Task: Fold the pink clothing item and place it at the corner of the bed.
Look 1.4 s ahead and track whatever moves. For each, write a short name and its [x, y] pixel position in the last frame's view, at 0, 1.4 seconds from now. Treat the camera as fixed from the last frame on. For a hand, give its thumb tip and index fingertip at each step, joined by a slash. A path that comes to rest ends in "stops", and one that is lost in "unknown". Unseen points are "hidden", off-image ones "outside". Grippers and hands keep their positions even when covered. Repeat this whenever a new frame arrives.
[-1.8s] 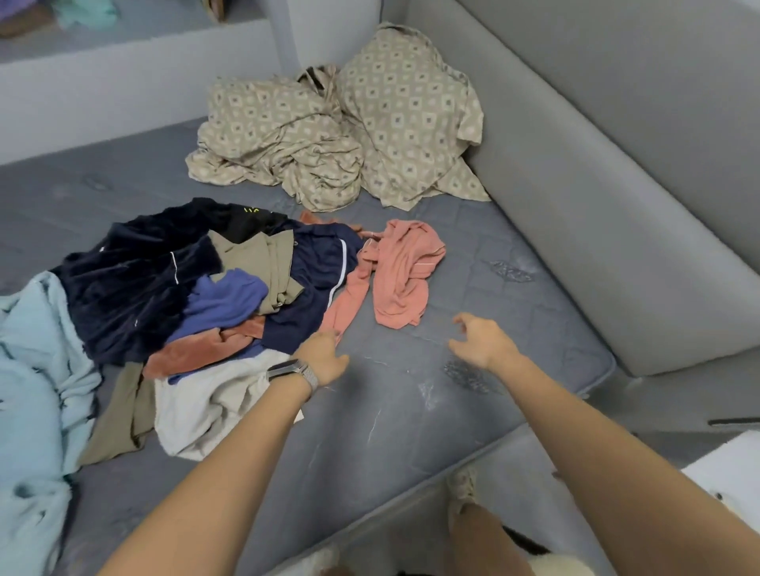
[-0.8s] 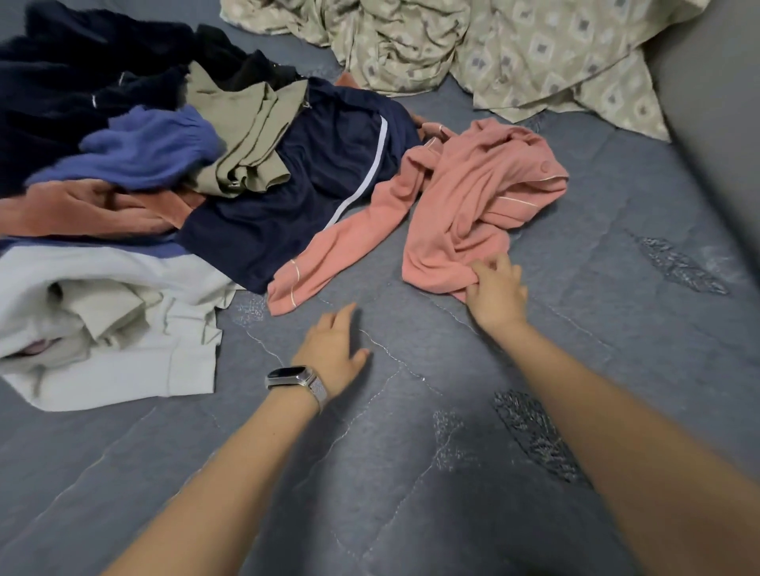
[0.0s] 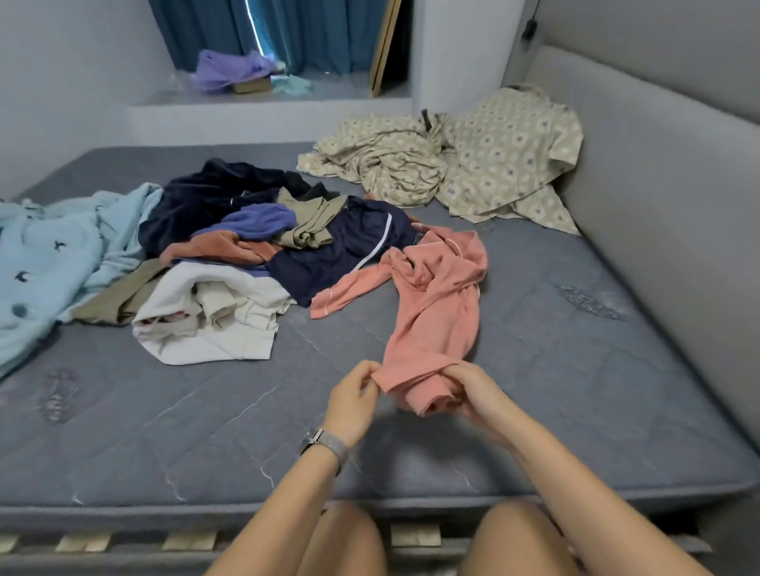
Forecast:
pink pajama shirt: [435, 311] [411, 370]
left hand: [378, 383]/[390, 382] [237, 427]/[209, 443]
right hand: [435, 370]/[416, 364] [513, 425]/[495, 401]

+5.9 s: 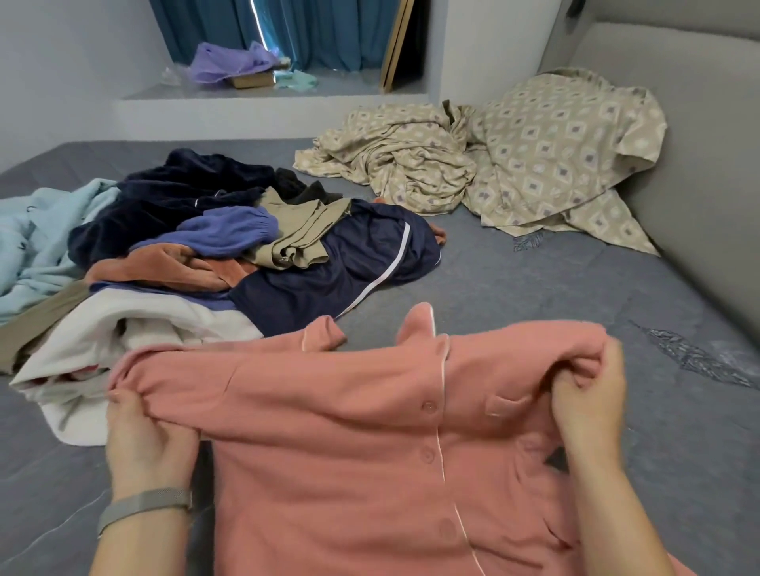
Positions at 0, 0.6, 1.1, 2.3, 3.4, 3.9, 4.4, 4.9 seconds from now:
pink pajama shirt: [386, 445] [408, 505] [417, 408] [415, 421] [413, 392] [422, 407] [413, 417] [431, 404]
left hand: [150, 380]/[168, 371] [417, 417]/[383, 356] [357, 258]/[353, 270] [524, 569]/[513, 551] [474, 507]/[470, 451] [421, 416]/[397, 394] [308, 392]/[307, 389] [336, 362]/[344, 356]
right hand: [555, 369]/[557, 335] [471, 467]/[476, 440] [571, 343]/[590, 356] [494, 303]/[524, 261] [617, 302]/[605, 283] [446, 364]/[435, 347] [494, 340]/[466, 301] [521, 289]/[550, 291]

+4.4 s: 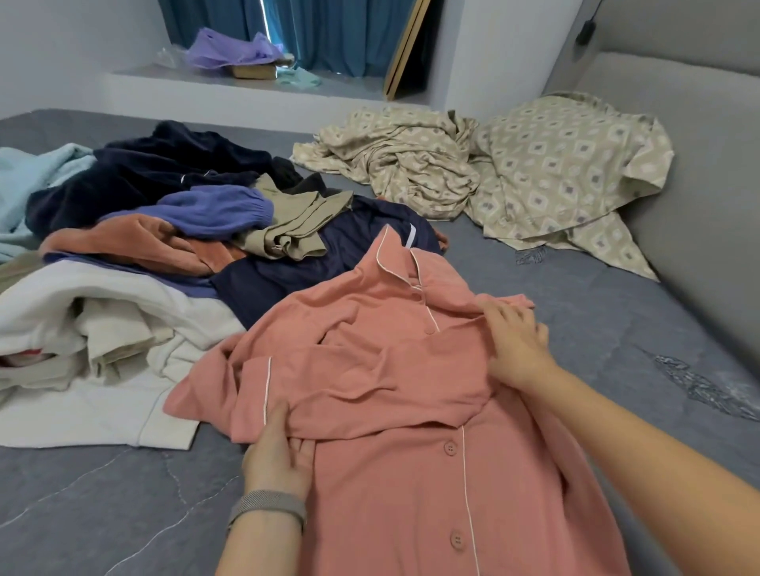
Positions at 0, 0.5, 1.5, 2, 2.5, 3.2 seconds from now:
pink pajama shirt: [410, 433] [430, 420] [427, 431] [424, 455] [433, 454] [415, 453]
left hand: [293, 397]/[292, 394] [328, 365]/[338, 359] [252, 342]/[283, 336] outside/[269, 533] [333, 491]/[297, 466] [296, 513]/[250, 500]
right hand: [501, 353]/[473, 309] [531, 301]/[559, 306] [583, 409]/[593, 384] [549, 354]/[549, 343] [549, 356]/[522, 328] [466, 362]/[481, 333]

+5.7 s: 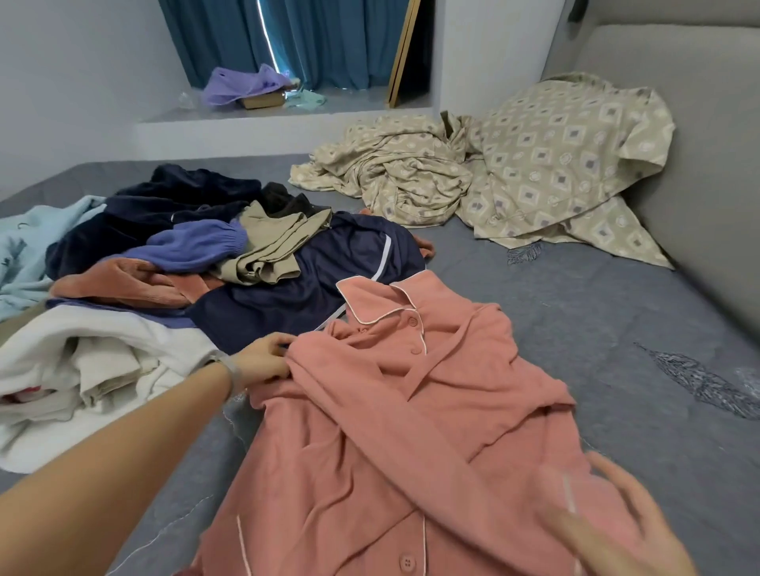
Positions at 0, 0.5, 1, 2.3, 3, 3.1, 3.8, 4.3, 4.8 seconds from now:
pink pajama shirt: [404, 445] [410, 444] [415, 440] [413, 462] [391, 492] [392, 499] [386, 509] [404, 546] [409, 515]
left hand: [286, 373]/[300, 359] [360, 330]/[341, 339] [388, 307]/[377, 300] [283, 538]/[231, 505] outside outside outside outside outside

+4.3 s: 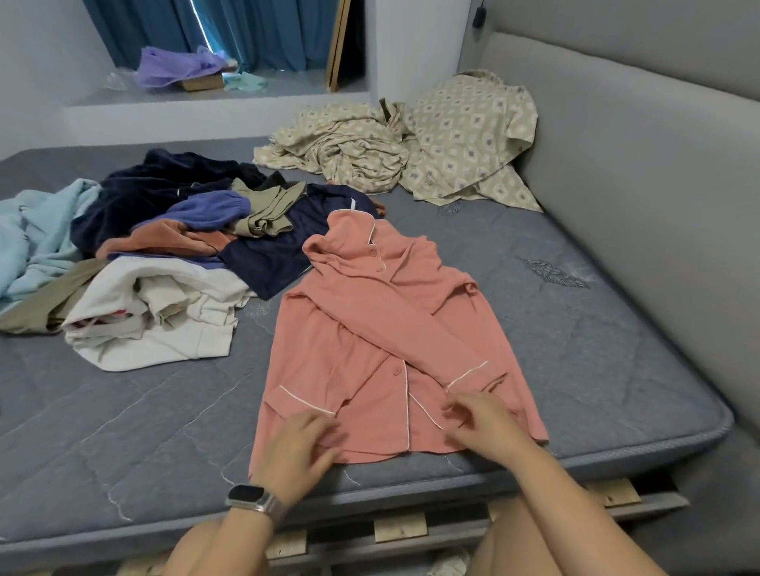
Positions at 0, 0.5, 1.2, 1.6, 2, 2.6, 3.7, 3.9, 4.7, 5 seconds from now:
pink pajama shirt: [389, 338] [390, 336] [389, 336] [388, 338] [387, 343] [387, 332] [387, 343] [387, 343] [397, 371] [395, 388]
left hand: [342, 445]/[340, 430] [350, 434]/[360, 430] [341, 451]/[357, 431] [347, 473]/[344, 451] [361, 474]/[352, 492] [339, 227]/[329, 222] [352, 276]/[332, 262] [353, 282]/[332, 268] [329, 384]/[338, 359] [329, 451]/[334, 437]
right hand: [446, 437]/[437, 414] [440, 427]/[443, 398] [402, 442]/[393, 442] [443, 454]/[415, 432] [428, 459]/[405, 452] [419, 225]/[427, 220] [401, 269]/[404, 255] [399, 267]/[402, 263] [463, 375]/[454, 356] [478, 424]/[462, 417]

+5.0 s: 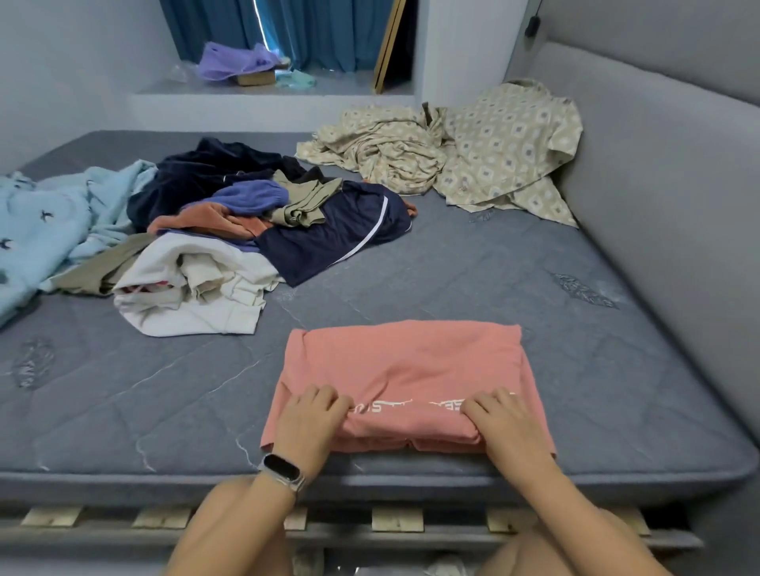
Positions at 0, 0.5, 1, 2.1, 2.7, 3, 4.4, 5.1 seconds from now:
pink pajama shirt: [406, 382] [406, 391] [401, 394] [402, 386] [405, 383] [403, 381] [205, 218] outside
left hand: [337, 434]/[343, 421] [323, 426]/[306, 407] [292, 358]/[288, 363] [325, 444]/[329, 427] [310, 444]/[326, 432] [317, 390]/[300, 386] [47, 224]/[66, 228] unknown
right hand: [484, 428]/[469, 419] [483, 430]/[484, 416] [518, 364]/[524, 364] [481, 446]/[471, 428] [501, 464]/[477, 432] [476, 397]/[481, 373] [312, 169]/[322, 183] outside

